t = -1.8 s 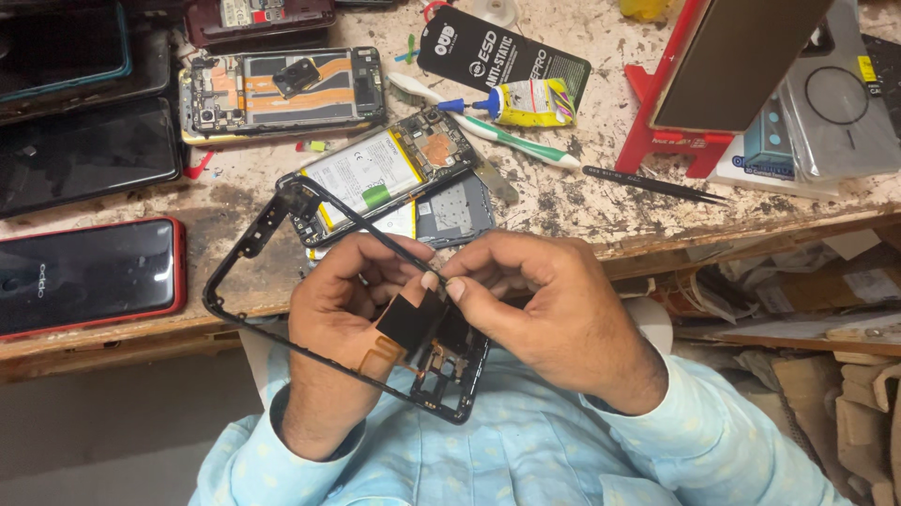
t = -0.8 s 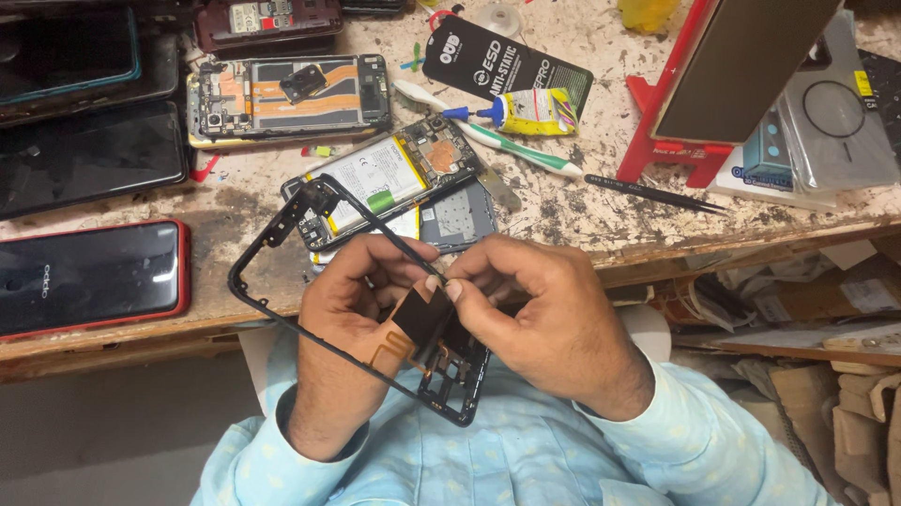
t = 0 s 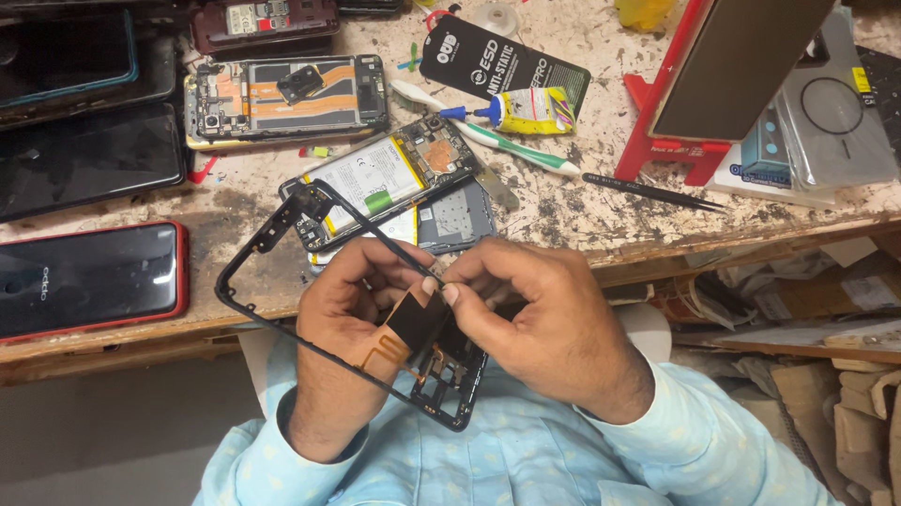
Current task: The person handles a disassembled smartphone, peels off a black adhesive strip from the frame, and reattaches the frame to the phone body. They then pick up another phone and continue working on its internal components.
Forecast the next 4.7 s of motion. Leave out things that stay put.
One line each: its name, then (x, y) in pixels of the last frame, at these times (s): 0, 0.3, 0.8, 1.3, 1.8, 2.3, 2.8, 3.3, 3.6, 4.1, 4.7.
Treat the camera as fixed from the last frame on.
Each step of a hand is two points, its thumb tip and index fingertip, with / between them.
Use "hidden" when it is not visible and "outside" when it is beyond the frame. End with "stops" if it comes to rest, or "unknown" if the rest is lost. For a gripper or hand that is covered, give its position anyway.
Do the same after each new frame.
black plastic phone frame: (362, 305) (368, 305) (372, 276) (398, 246) (464, 204) (592, 219) (666, 261) (708, 242) (686, 255) (680, 249) (710, 247)
phone body with battery and green pull tab: (381, 179) (381, 179) (381, 179) (381, 179) (381, 179) (381, 179) (381, 179) (381, 179) (383, 187) (384, 189) (347, 213)
left hand: (432, 291)/(422, 266) (435, 288)/(428, 265) (414, 236)/(418, 232) (417, 212)/(427, 189) (346, 211)/(360, 189) (418, 216)/(460, 227) (507, 246)/(549, 261) (336, 196)/(319, 179) (395, 245)/(334, 157) (380, 249)/(341, 166) (342, 281)/(346, 180)
right hand: (455, 297)/(450, 288) (455, 296)/(453, 289) (491, 268)/(484, 248) (522, 270)/(491, 249) (580, 231)/(559, 210) (686, 243)/(693, 124) (517, 311)/(633, 138) (581, 303)/(684, 118) (572, 322)/(657, 139) (576, 313)/(651, 144) (597, 319)/(657, 140)

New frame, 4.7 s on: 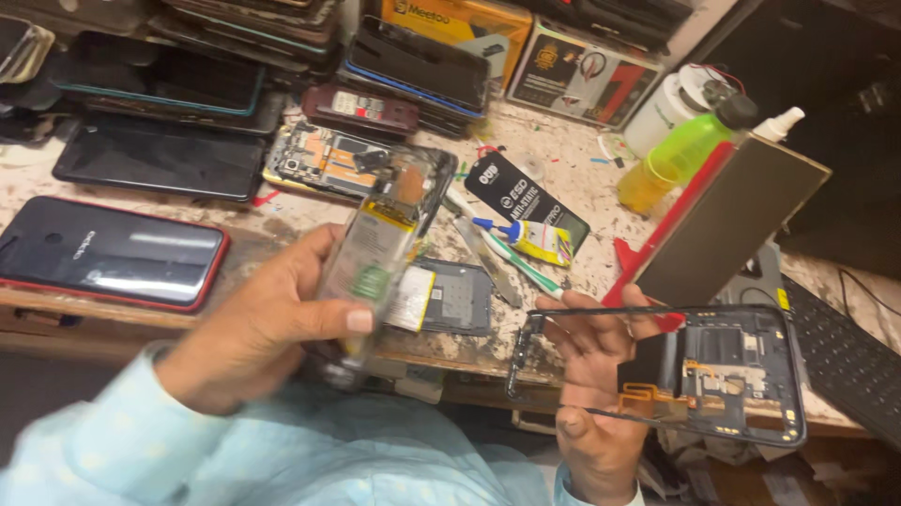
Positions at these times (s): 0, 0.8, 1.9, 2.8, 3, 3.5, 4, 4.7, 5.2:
black plastic phone frame: (659, 372) (463, 281) (445, 289) (450, 272) (450, 268) (451, 268) (449, 273) (444, 291) (447, 294)
phone body with battery and green pull tab: (377, 264) (428, 295) (434, 298) (440, 303) stops
left hand: (371, 316)/(387, 239) (396, 283)/(434, 250) (395, 283)/(443, 253) (383, 287)/(442, 255) (383, 286)/(443, 254) (385, 288)/(451, 259) (382, 289)/(446, 257) (384, 288)/(454, 259) (387, 289)/(454, 260)
right hand: (568, 407)/(631, 286) (450, 354)/(505, 246) (424, 336)/(427, 278) (432, 310)/(437, 262) (433, 310)/(439, 259) (434, 308)/(440, 257) (428, 314)/(435, 264) (430, 329)/(430, 274) (436, 331)/(438, 279)

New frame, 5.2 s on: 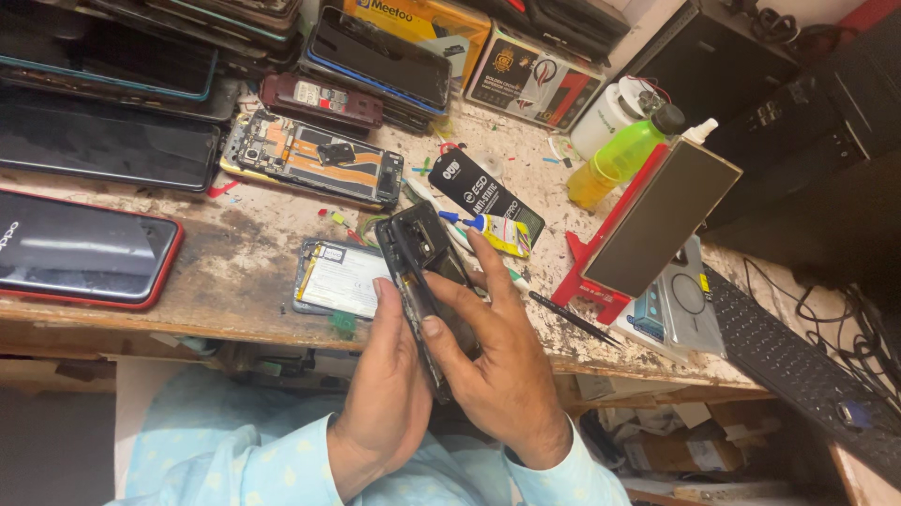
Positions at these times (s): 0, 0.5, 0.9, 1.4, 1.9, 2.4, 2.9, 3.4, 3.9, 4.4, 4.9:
black plastic phone frame: (435, 291) (437, 284) (440, 283) (447, 279) (442, 289) (437, 287) (436, 288) (424, 282) (400, 261) (391, 274) (373, 291)
phone body with battery and green pull tab: (422, 305) (425, 295) (424, 295) (432, 292) (432, 294) (431, 293) (435, 290) (425, 286) (402, 265) (392, 278) (375, 294)
left hand: (377, 286)/(438, 258) (389, 288)/(437, 259) (393, 289)/(446, 263) (410, 293)/(452, 263) (386, 283)/(439, 252) (383, 274)/(451, 246) (389, 270)/(458, 250) (385, 268)/(427, 237) (356, 250)/(427, 229) (343, 264)/(413, 237) (328, 282)/(397, 246)
right hand: (427, 326)/(428, 276) (433, 322)/(434, 275) (434, 321)/(431, 272) (439, 320)/(439, 270) (430, 328)/(445, 276) (421, 329)/(461, 257) (420, 337)/(463, 258) (459, 355)/(533, 284) (425, 383)/(417, 366) (406, 387)/(401, 363) (462, 356)/(446, 361)

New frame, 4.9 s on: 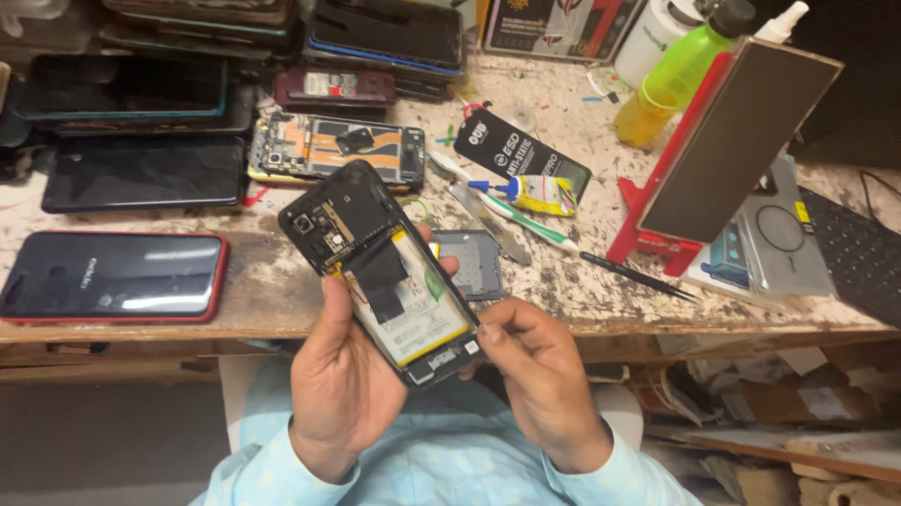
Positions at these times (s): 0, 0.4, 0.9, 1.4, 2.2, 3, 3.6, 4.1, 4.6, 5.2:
black plastic phone frame: (381, 275) (376, 286) (392, 322) (389, 322) (406, 338) (416, 357) (417, 358) (414, 356) (420, 356) (422, 359)
phone body with battery and green pull tab: (384, 278) (379, 289) (394, 325) (389, 325) (403, 340) (413, 359) (414, 360) (411, 357) (417, 357) (419, 360)
left hand: (325, 276)/(396, 224) (321, 286)/(389, 242) (343, 306)/(401, 279) (349, 308)/(330, 244) (427, 364)/(384, 244) (444, 389)/(406, 252) (437, 389)/(408, 257) (436, 388)/(405, 258) (439, 386)/(413, 262) (443, 388)/(416, 262)
right hand: (491, 329)/(476, 336) (474, 350)/(473, 338) (442, 336)/(444, 302) (434, 354)/(435, 317) (446, 335)/(437, 312) (448, 361)/(449, 353) (452, 354)/(450, 341) (450, 351)/(447, 344) (450, 354)/(465, 344) (449, 366)/(466, 352)

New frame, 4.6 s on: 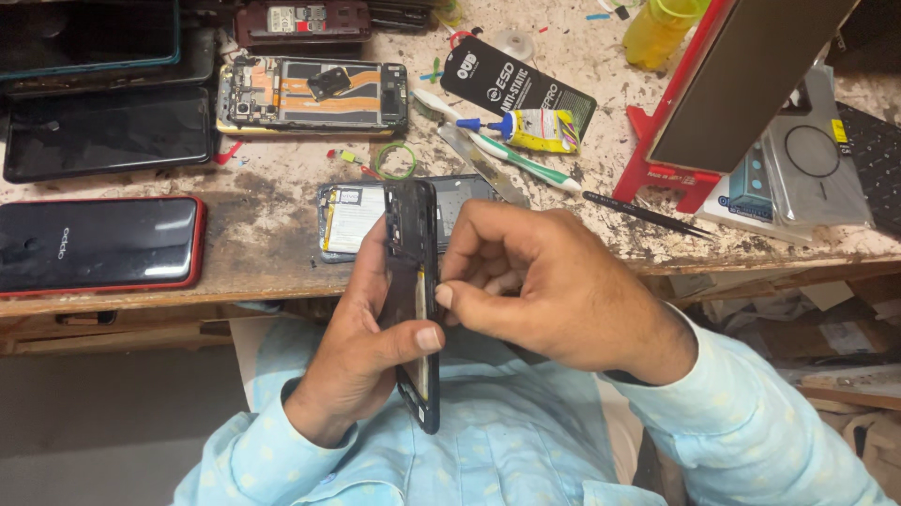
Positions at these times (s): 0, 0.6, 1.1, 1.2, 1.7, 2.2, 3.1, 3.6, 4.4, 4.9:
black plastic phone frame: (418, 304) (421, 307) (422, 312) (420, 311) (405, 292) (414, 289) (457, 316) (464, 336) (451, 354) (452, 357)
phone body with battery and green pull tab: (415, 305) (418, 308) (419, 313) (417, 313) (405, 295) (414, 292) (456, 319) (463, 338) (450, 357) (451, 360)
left hand: (439, 333)/(410, 209) (443, 335)/(414, 209) (442, 339)/(417, 215) (439, 343)/(421, 220) (452, 326)/(382, 201) (465, 328)/(375, 204) (501, 363)/(414, 237) (428, 290)/(452, 267) (418, 271)/(460, 283) (409, 275)/(446, 295)
right hand: (447, 299)/(463, 289) (448, 313)/(466, 298) (454, 309)/(466, 293) (454, 304)/(464, 290) (442, 297)/(456, 295) (448, 276)/(458, 269) (527, 264)/(526, 268) (530, 282)/(526, 290) (523, 288)/(517, 299) (522, 287)/(510, 286)

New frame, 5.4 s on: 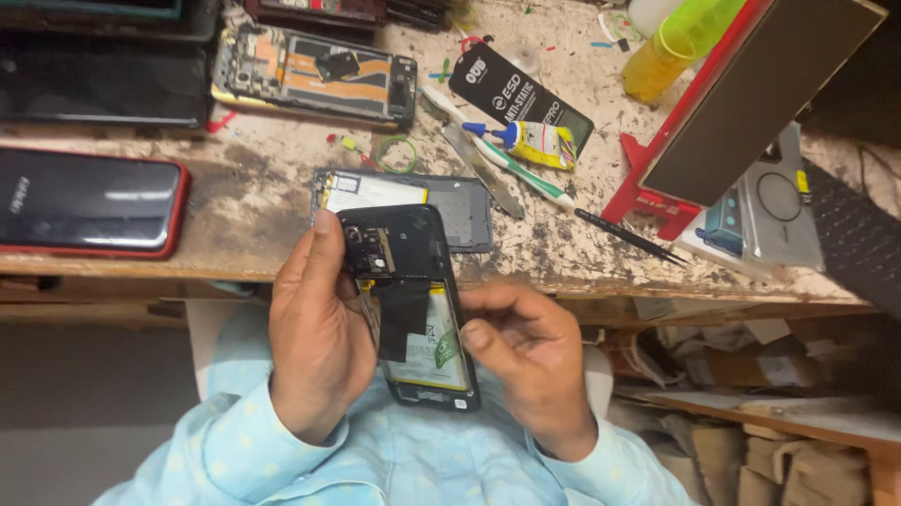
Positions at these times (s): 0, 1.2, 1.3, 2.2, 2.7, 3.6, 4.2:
black plastic phone frame: (411, 306) (405, 274) (403, 273) (401, 284) (436, 262) (469, 239) (473, 238)
phone body with battery and green pull tab: (411, 309) (406, 277) (404, 276) (400, 285) (436, 262) (469, 239) (473, 238)
left hand: (319, 221)/(369, 212) (299, 201)/(342, 187) (297, 199)/(339, 183) (289, 193)/(338, 196) (321, 176)/(354, 142) (451, 239)/(437, 228) (432, 224)/(421, 215)
right hand: (470, 329)/(465, 298) (468, 309)/(463, 287) (465, 309)/(460, 301) (425, 327)/(446, 290) (468, 296)/(489, 285) (485, 265)/(491, 241) (511, 254)/(513, 235)

